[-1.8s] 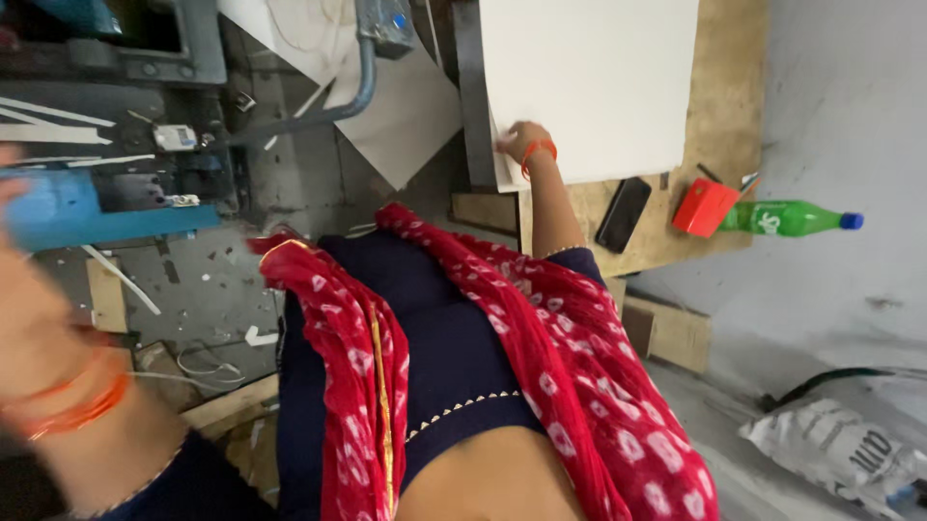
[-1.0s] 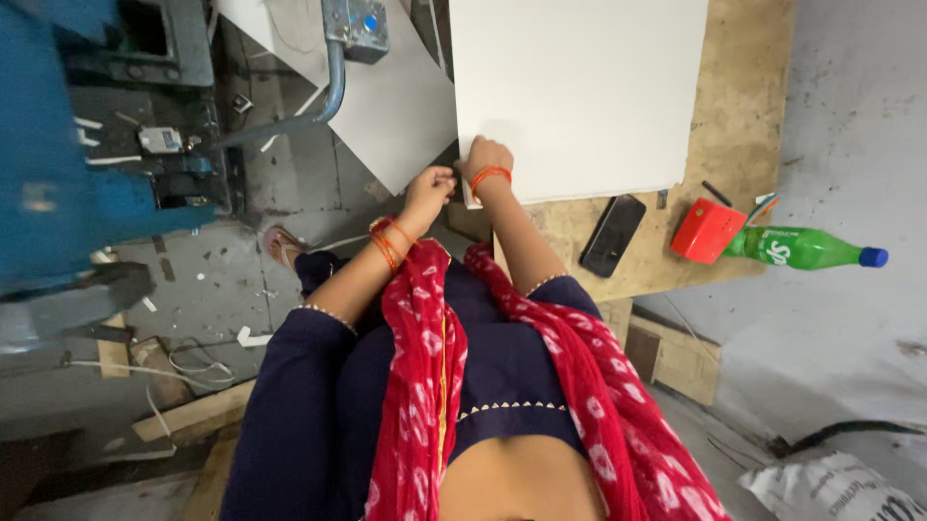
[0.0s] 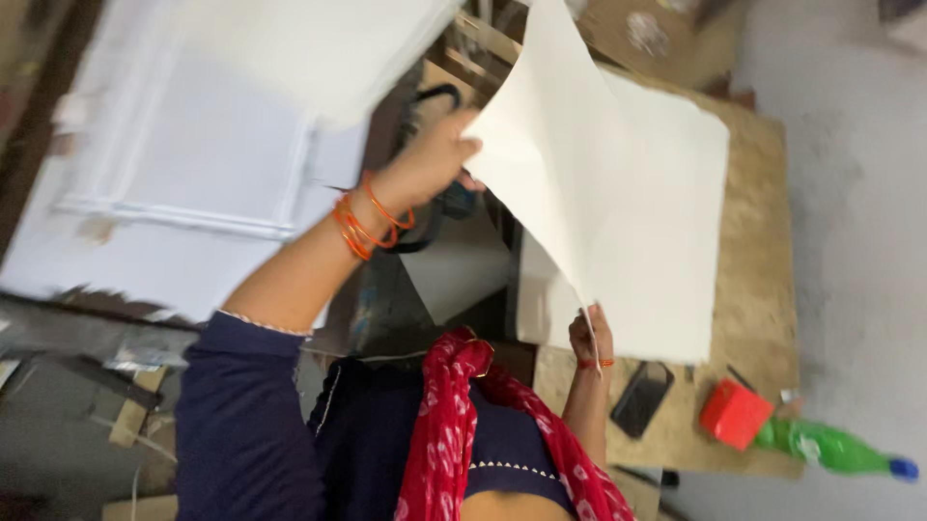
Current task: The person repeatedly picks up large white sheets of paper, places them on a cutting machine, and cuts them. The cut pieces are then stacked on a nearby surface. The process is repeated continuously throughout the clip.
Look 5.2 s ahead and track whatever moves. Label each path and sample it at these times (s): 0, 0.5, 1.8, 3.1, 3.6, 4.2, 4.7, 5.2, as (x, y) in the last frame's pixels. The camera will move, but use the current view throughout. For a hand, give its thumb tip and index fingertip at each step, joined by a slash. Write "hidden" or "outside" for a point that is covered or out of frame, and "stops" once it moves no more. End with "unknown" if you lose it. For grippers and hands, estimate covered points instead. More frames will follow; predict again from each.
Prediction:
large white paper sheet: (565, 166) (327, 21) hidden outside stops
large white paper sheet: (659, 239) (659, 239) (633, 246) (591, 227) (410, 56) (463, 123) (563, 236) (578, 248)
left hand: (472, 145)/(487, 131) (91, 84)/(88, 98) unknown
right hand: (588, 299)/(580, 295) (411, 97)/(412, 81) (528, 303)/(552, 295) (590, 352)/(599, 348) (523, 189)/(522, 169) (572, 235)/(575, 213) (627, 335)/(635, 316) (601, 342)/(619, 322)

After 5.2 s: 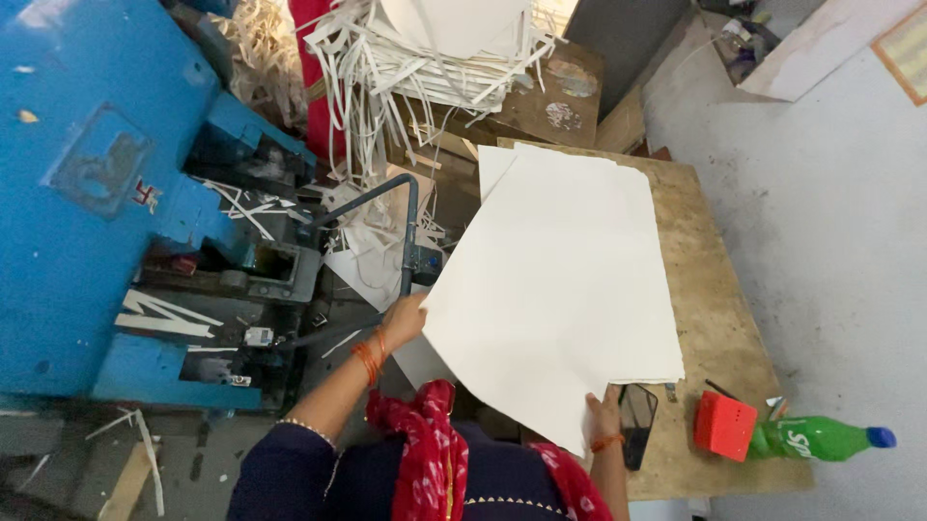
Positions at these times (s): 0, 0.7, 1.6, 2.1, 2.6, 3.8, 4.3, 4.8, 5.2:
large white paper sheet: (543, 297) (365, 57) (259, 206) outside stops
large white paper sheet: (600, 260) (600, 260) (600, 260) (600, 260) (590, 285) (553, 275) (512, 247) (288, 111) (212, 198)
left hand: (427, 304)/(432, 295) (97, 128)/(99, 125) (95, 301)/(85, 308) (15, 336)/outside (133, 384)/(115, 357) (441, 364)/(454, 358) (420, 232)/(429, 230) (107, 179)/(105, 187) (72, 300)/(62, 313)
right hand: (585, 385)/(598, 363) (470, 165)/(468, 139) (379, 281)/(383, 263) (484, 277)/(500, 275) (501, 365)/(527, 347) (585, 372)/(609, 361) (553, 354)/(559, 337) (419, 208)/(415, 199) (341, 264)/(347, 250)

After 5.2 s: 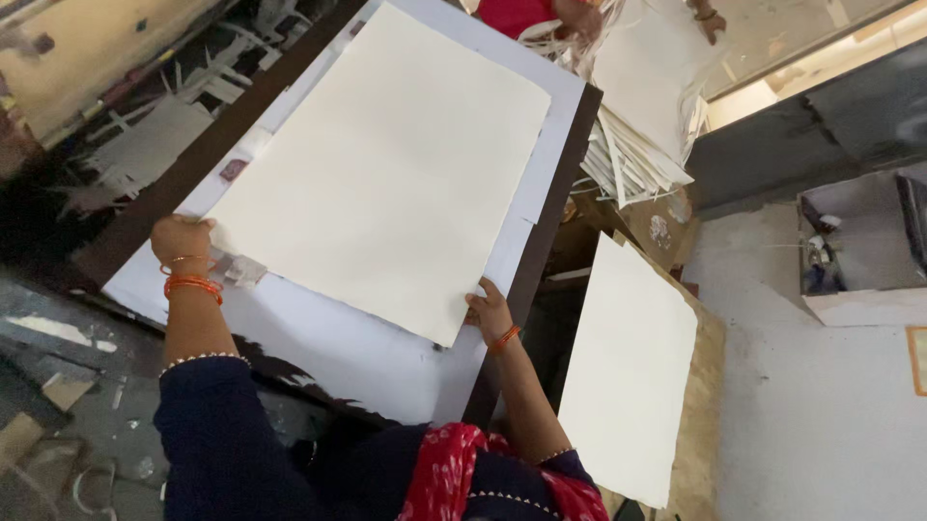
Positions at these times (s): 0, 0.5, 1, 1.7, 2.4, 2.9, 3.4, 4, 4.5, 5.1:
large white paper sheet: (388, 174) (393, 174) (655, 80) (655, 80) (655, 80) (655, 80) (655, 80) (655, 80) hidden hidden
large white paper sheet: (630, 369) (630, 369) (630, 369) (627, 426) (635, 396) (621, 371) (502, 166) (392, 173) hidden hidden
large white paper sheet: hidden hidden hidden hidden hidden hidden (633, 369) (633, 369) (633, 369) (619, 405)
left hand: (220, 209)/(203, 215) (192, 204)/(134, 188) (326, 325)/(294, 282) (530, 438)/(530, 425) (533, 431)/(541, 421) (553, 350)/(560, 338) (370, 142)/(372, 135) (217, 205)/(202, 202) unknown
right hand: (467, 294)/(469, 277) (484, 281)/(488, 268) (528, 407)/(565, 406) (531, 427)/(549, 422) (581, 431)/(581, 424) (586, 465)/(580, 457) (553, 289)/(553, 274) (470, 288)/(470, 275) (571, 357)/(573, 357) (543, 416)/(554, 413)

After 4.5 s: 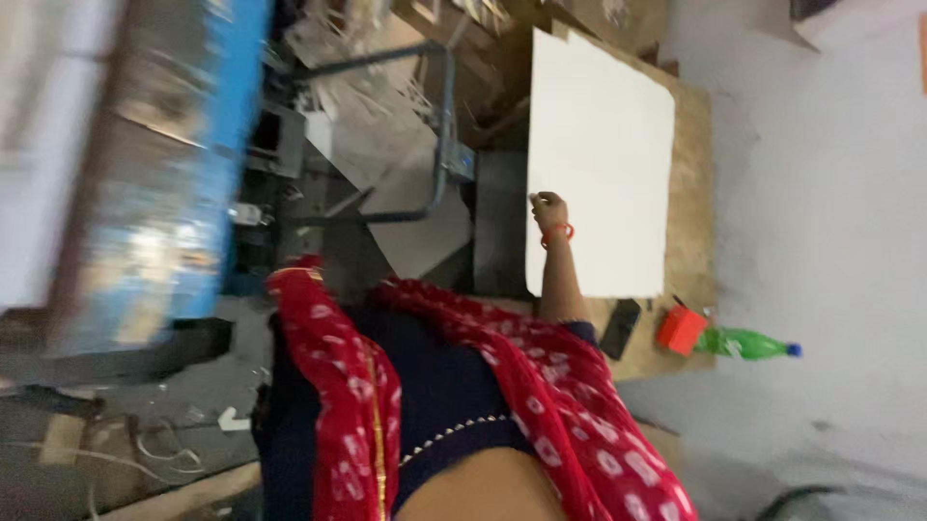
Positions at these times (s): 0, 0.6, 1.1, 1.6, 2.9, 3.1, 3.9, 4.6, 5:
large white paper sheet: (600, 166) (596, 215) (597, 225) (600, 216) (573, 192) (571, 195) (567, 205) (624, 79) outside
right hand: (525, 183)/(531, 183) (518, 252)/(531, 246) (509, 256)/(523, 249) (516, 252)/(526, 249) (605, 261)/(609, 261) (605, 262)/(619, 267) (580, 264)/(583, 259) (573, 208)/(585, 182) (487, 56)/(482, 28)

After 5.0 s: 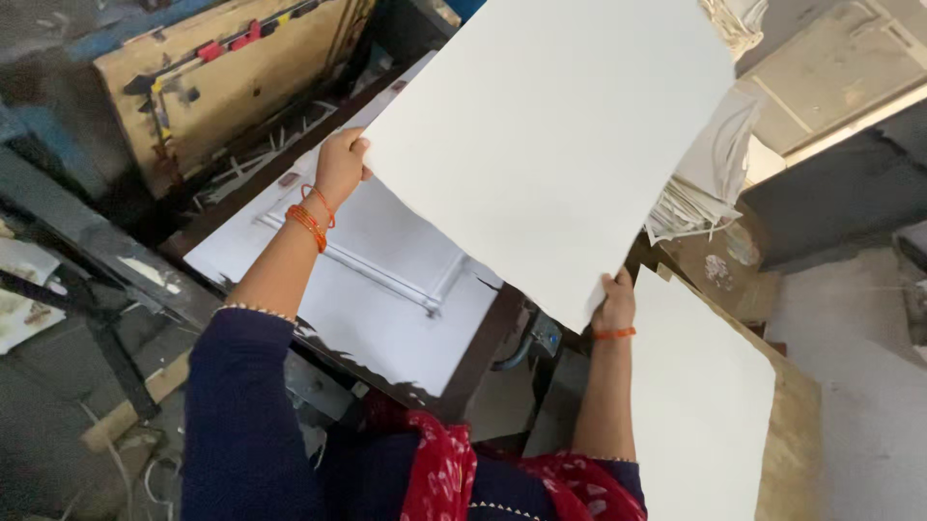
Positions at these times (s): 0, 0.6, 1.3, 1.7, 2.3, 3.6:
large white paper sheet: (550, 137) (410, 187) (423, 202) stops
large white paper sheet: (695, 405) (695, 405) (695, 405) (695, 405) (676, 476) (660, 381)
left hand: (369, 138)/(376, 143) (295, 233)/(289, 234) (250, 238)/(228, 221) (421, 322)/(418, 298) (557, 479)/(560, 468) (597, 317)/(603, 313)
right hand: (599, 271)/(601, 252) (509, 318)/(518, 304) (572, 435)/(606, 443) (566, 440)/(592, 442) (565, 457)/(586, 453) (606, 487)/(592, 478)

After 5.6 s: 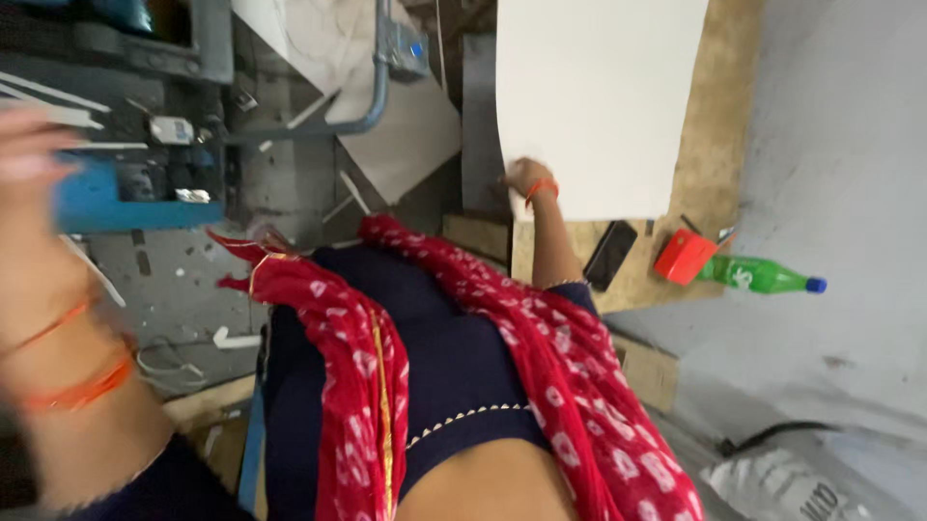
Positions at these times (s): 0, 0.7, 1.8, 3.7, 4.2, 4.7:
large white paper sheet: (597, 94) (591, 141) outside hidden hidden hidden
large white paper sheet: hidden hidden (637, 77) (603, 87) (602, 138) (602, 128)
left hand: (58, 176)/(8, 141) (494, 205)/(493, 194) outside unknown
right hand: (486, 175)/(508, 158) (483, 186)/(503, 165) (500, 152)/(505, 130) (490, 167)/(522, 150) (488, 177)/(508, 161) (472, 177)/(505, 162)

